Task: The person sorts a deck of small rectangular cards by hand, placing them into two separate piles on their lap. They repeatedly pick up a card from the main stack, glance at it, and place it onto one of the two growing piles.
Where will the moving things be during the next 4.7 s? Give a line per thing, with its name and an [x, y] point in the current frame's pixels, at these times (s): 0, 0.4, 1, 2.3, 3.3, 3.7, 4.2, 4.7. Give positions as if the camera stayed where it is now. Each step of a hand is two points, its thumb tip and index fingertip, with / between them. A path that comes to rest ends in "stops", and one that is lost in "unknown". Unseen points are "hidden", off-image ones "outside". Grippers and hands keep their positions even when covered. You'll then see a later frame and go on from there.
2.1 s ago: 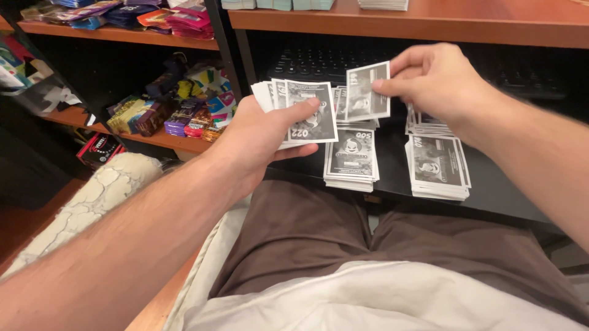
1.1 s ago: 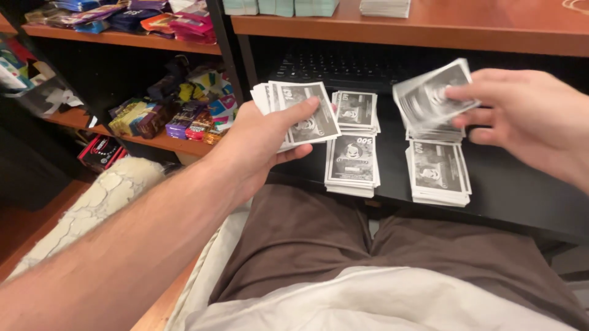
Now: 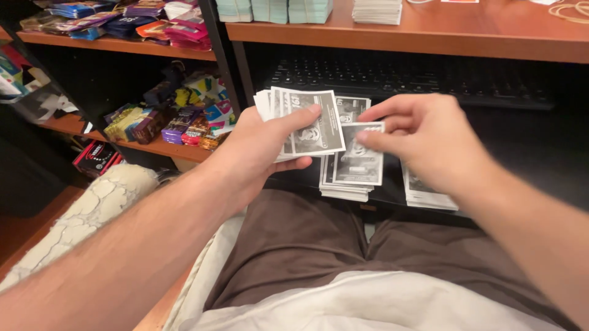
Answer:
deck of black-and-white cards: [294, 123] [301, 125] [299, 122] [304, 129] [301, 123] [307, 119] [315, 130] [319, 133]
black-and-white card 022: [359, 154] [362, 161] [356, 169] stops
black-and-white card 163: [317, 123] [321, 127] [349, 126] [427, 120] hidden hidden hidden hidden
black-and-white card 162: hidden hidden [311, 121] [343, 124] [399, 119] [426, 117] stops
black-and-white card 096: hidden hidden hidden [311, 136] [349, 121] [446, 82] [431, 154] [466, 148]
black-and-white card 159: hidden hidden hidden hidden [309, 121] [328, 119] [333, 132] [337, 138]
black-and-white card 066: hidden hidden hidden hidden [285, 109] [286, 106] [295, 111] [299, 117]
left hand: [315, 110]/[325, 114] [320, 116]/[328, 119] [329, 123]/[334, 120] [322, 116]/[334, 119] [332, 115]/[337, 117] [335, 116]/[339, 116] [343, 131]/[347, 128] [344, 136]/[350, 132]
right hand: [367, 140]/[363, 126] [358, 147]/[362, 131] [369, 127]/[371, 143] [436, 113]/[450, 109] [385, 110]/[386, 121] [457, 89]/[436, 84] [443, 154]/[443, 132] [482, 135]/[474, 121]

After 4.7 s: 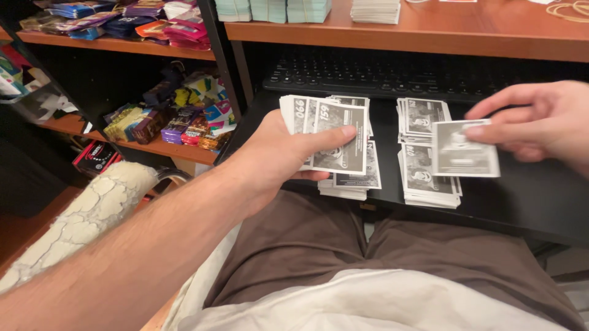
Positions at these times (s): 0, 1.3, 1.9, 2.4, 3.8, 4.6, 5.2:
deck of black-and-white cards: [320, 132] [307, 128] [305, 126] [311, 128] [312, 129] [305, 124] [306, 131]
black-and-white card 096: [466, 148] [425, 171] [425, 171] [425, 171] [425, 171] [425, 171] hidden
black-and-white card 159: [338, 137] [446, 110] [437, 117] [428, 124] hidden hidden hidden
black-and-white card 195: hidden [327, 126] [352, 121] [420, 91] [423, 113] hidden hidden
black-and-white card 066: [301, 116] hidden [315, 125] [328, 128] [343, 129] [400, 140] [426, 183]
black-and-white card 064: hidden hidden hidden hidden hidden [323, 127] [345, 129]
left hand: [345, 135]/[351, 132] [310, 113]/[331, 122] [331, 115]/[341, 119] [333, 122]/[342, 124] [325, 118]/[334, 126] [332, 125]/[334, 124] [341, 130]/[344, 134]
right hand: [481, 135]/[473, 121] [460, 108]/[457, 93] [372, 127]/[368, 133] [451, 86]/[440, 86] [430, 102]/[436, 88] [407, 134]/[399, 121] [364, 147]/[360, 141]

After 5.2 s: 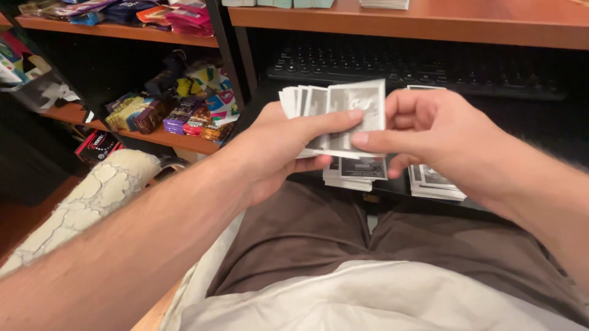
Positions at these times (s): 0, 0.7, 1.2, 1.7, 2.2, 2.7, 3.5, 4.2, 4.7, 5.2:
deck of black-and-white cards: [313, 120] [323, 119] [320, 117] [304, 106] [304, 110] [305, 112] [298, 106] [314, 115] [309, 110] [312, 107]
black-and-white card 064: [356, 116] [444, 148] [442, 170] stops
black-and-white card 041: hidden [351, 119] [386, 103] [363, 138] [357, 153] [357, 153] hidden hidden hidden hidden
black-and-white card 131: hidden hidden [337, 118] [326, 106] [365, 87] [362, 106] stops
black-and-white card 004: hidden hidden hidden hidden [319, 108] [331, 109] [351, 158] [351, 166] stops
black-and-white card 047: hidden hidden hidden hidden hidden hidden [312, 106] [353, 123] [360, 121] [407, 73]
left hand: [350, 118]/[353, 123] [341, 113]/[350, 115] [342, 111]/[351, 116] [317, 95]/[326, 100] [321, 102]/[331, 106] [317, 97]/[330, 102] [320, 99]/[330, 101] [346, 111]/[356, 114] [343, 111]/[345, 107] [336, 100]/[342, 102]
right hand: [373, 137]/[369, 130] [448, 136]/[438, 126] [394, 123]/[379, 116] [370, 137]/[366, 114] [376, 99]/[381, 105] [362, 91]/[370, 93] [366, 143]/[366, 130] [375, 110]/[384, 133] [372, 124]/[386, 143] [415, 101]/[401, 94]

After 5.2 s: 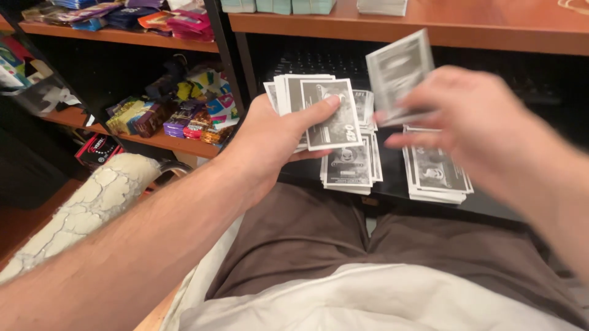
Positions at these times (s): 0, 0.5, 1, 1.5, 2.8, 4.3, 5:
deck of black-and-white cards: [309, 110] [307, 105] [305, 105] [301, 100] [298, 113] [302, 115] [289, 104]
black-and-white card 047: [401, 77] [367, 141] [355, 160] hidden hidden hidden hidden
black-and-white card 043: [331, 114] [337, 102] [375, 90] [346, 162] stops
black-and-white card 194: hidden hidden hidden hidden [325, 108] [424, 101] [424, 101]
black-and-white card 025: hidden hidden hidden hidden hidden [328, 114] [395, 104]
left hand: [332, 104]/[338, 105] [309, 86]/[322, 94] [327, 98]/[327, 100] [323, 96]/[322, 98] [308, 99]/[318, 105] [315, 102]/[324, 108] [307, 92]/[308, 98]
right hand: [410, 104]/[396, 98] [380, 132]/[376, 113] [377, 107]/[369, 99] [353, 156]/[352, 126] [367, 102]/[374, 96] [421, 88]/[423, 84] [410, 98]/[397, 102]

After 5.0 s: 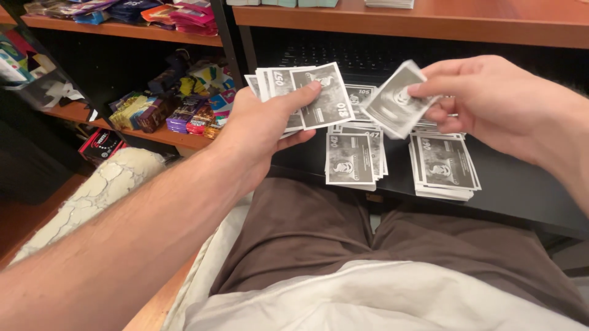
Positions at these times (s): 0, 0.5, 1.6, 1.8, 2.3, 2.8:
deck of black-and-white cards: [293, 98] [294, 98] [312, 109] [312, 112] [318, 111] [325, 112]
black-and-white card 025: [401, 99] [350, 157] hidden hidden hidden hidden
black-and-white card 018: [322, 96] [328, 98] [353, 151] stops
black-and-white card 057: [284, 96] [289, 94] [334, 112] [349, 118] [437, 125] [464, 128]
left hand: [312, 87]/[312, 92] [316, 87]/[318, 93] [336, 103]/[338, 104] [336, 102]/[343, 107] [329, 99]/[340, 106] [328, 99]/[344, 105]
right hand: [416, 94]/[403, 98] [373, 112]/[364, 121] [372, 76]/[370, 99] [369, 98]/[376, 117] [455, 105]/[446, 98] [478, 108]/[473, 98]

